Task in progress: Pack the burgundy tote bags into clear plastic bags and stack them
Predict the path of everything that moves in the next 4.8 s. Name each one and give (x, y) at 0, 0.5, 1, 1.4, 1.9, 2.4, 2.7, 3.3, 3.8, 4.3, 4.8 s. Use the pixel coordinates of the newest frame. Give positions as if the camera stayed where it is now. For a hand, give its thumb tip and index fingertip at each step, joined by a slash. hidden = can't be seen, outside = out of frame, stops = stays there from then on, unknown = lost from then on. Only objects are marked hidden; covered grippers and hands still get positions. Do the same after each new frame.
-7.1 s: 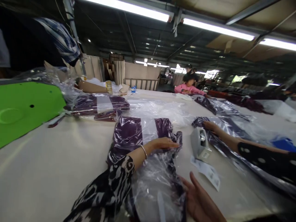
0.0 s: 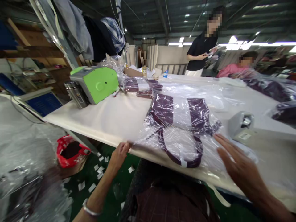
left hand: (129, 142)/(130, 147) (135, 144)/(133, 152) (150, 121)/(150, 131) (155, 118)/(154, 119) (154, 114)/(152, 116) (155, 114)/(153, 115) (171, 118)/(170, 117) (169, 117)/(168, 118) (172, 117)/(168, 119) (171, 119)/(169, 121) (170, 120)/(169, 121)
right hand: (205, 142)/(201, 130) (150, 132)/(151, 122) (147, 135)/(149, 125) (172, 116)/(172, 118) (175, 114)/(175, 116) (176, 120)/(176, 122) (177, 120)/(178, 120) (255, 128)/(254, 133) (253, 123)/(255, 126) (242, 133)/(244, 137) (174, 123)/(177, 124)

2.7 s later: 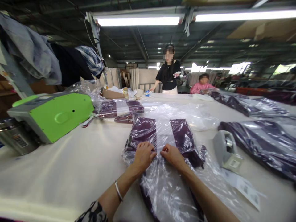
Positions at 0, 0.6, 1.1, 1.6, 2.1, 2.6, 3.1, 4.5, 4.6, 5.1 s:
burgundy tote bag in clear plastic bag: (164, 149) (164, 150) (163, 152) (166, 153) (165, 151) (165, 151) (164, 152) (155, 149) (155, 146) (155, 146)
left hand: (155, 151)/(153, 150) (153, 149)/(152, 150) (156, 150)/(152, 152) (156, 152)/(154, 153) (155, 153)/(154, 153) (155, 153)/(153, 151) (133, 144)/(126, 137) (176, 162)/(174, 154) (176, 157)/(174, 154) (174, 162)/(178, 155)
right hand: (163, 152)/(163, 151) (241, 152)/(241, 156) (237, 146)/(240, 149) (232, 162)/(235, 167) (159, 157)/(164, 158) (159, 150)/(166, 138) (193, 147)/(202, 138) (187, 203)/(191, 207) (188, 203)/(192, 207) (182, 156)/(173, 149)

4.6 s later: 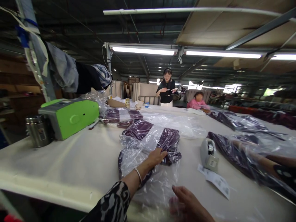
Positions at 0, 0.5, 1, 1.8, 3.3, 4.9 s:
left hand: (167, 156)/(166, 156) (165, 162)/(169, 156) (169, 172)/(168, 160) (152, 192)/(155, 184) (146, 146)/(146, 146) (145, 146)/(144, 147)
right hand: (171, 185)/(176, 193) (172, 156)/(165, 150) (178, 163)/(167, 156) (173, 200)/(165, 198) (148, 149)/(149, 152) (211, 152)/(213, 155)

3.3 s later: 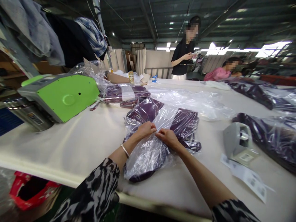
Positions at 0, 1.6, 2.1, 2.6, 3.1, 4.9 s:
right hand: (157, 134)/(159, 137) (246, 142)/(248, 146) (261, 151)/(268, 156) unknown

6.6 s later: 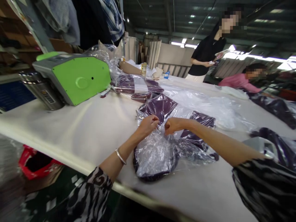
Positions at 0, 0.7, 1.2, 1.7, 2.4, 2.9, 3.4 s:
burgundy tote bag in clear plastic bag: (170, 131) (173, 130) (173, 128) (173, 130) (178, 134) stops
left hand: (158, 122)/(160, 122) (159, 142)/(160, 141) (152, 137)/(154, 134) (141, 122)/(136, 119) (150, 130)/(146, 133) (149, 125)/(147, 130) (138, 119)/(144, 131)
right hand: (167, 136)/(170, 135) (162, 132)/(165, 128) (148, 125)/(149, 113) (155, 125)/(156, 115) (152, 175)/(156, 155) (157, 163)/(150, 151) (162, 162)/(152, 150)

